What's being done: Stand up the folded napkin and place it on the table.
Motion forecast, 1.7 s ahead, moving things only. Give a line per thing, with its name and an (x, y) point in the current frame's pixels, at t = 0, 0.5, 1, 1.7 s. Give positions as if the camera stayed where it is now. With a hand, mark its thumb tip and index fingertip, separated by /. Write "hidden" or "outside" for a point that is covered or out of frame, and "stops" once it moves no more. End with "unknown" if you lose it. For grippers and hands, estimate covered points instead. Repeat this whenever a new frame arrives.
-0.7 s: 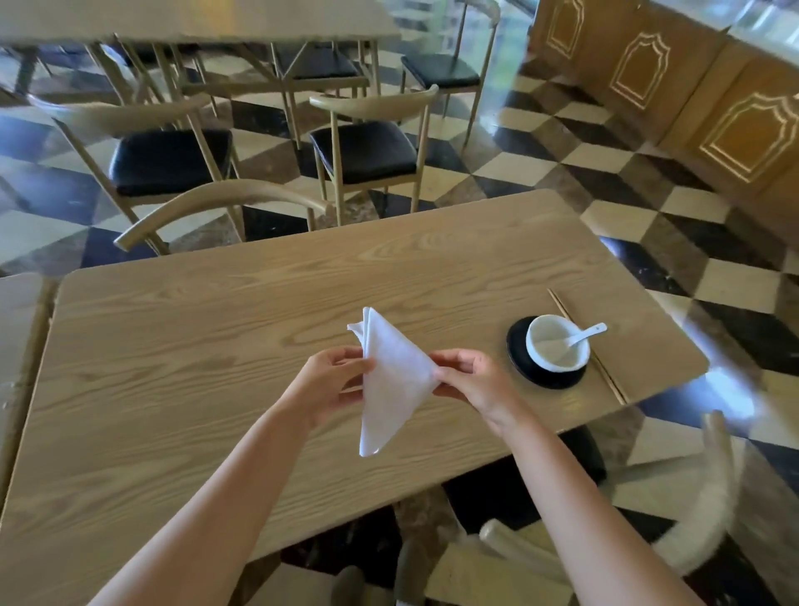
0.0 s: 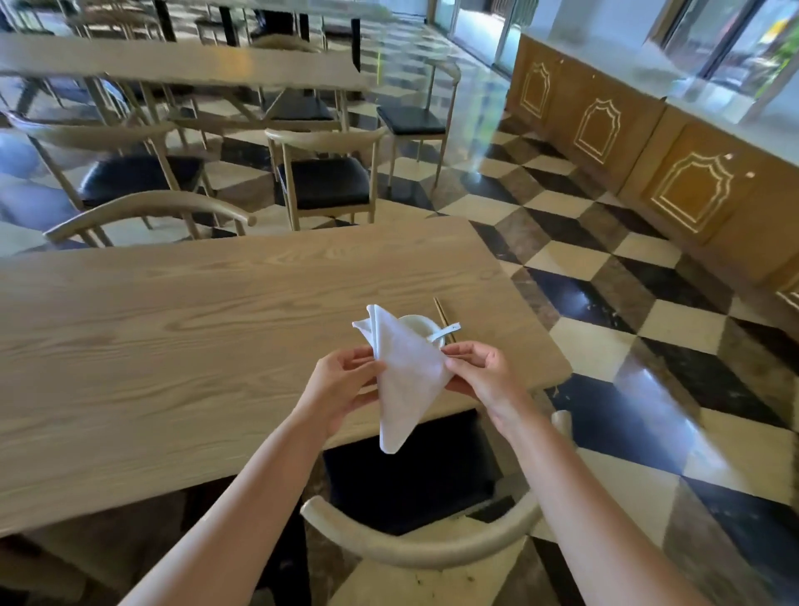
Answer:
white folded cloth napkin: (406, 376) (494, 346) (534, 333) (500, 339)
left hand: (385, 364)/(387, 353) (474, 334)/(477, 323) (518, 329)/(521, 321) (487, 336)/(481, 325)
right hand: (443, 361)/(441, 353) (529, 332)/(526, 325) (559, 323)/(555, 316) (515, 344)/(510, 325)

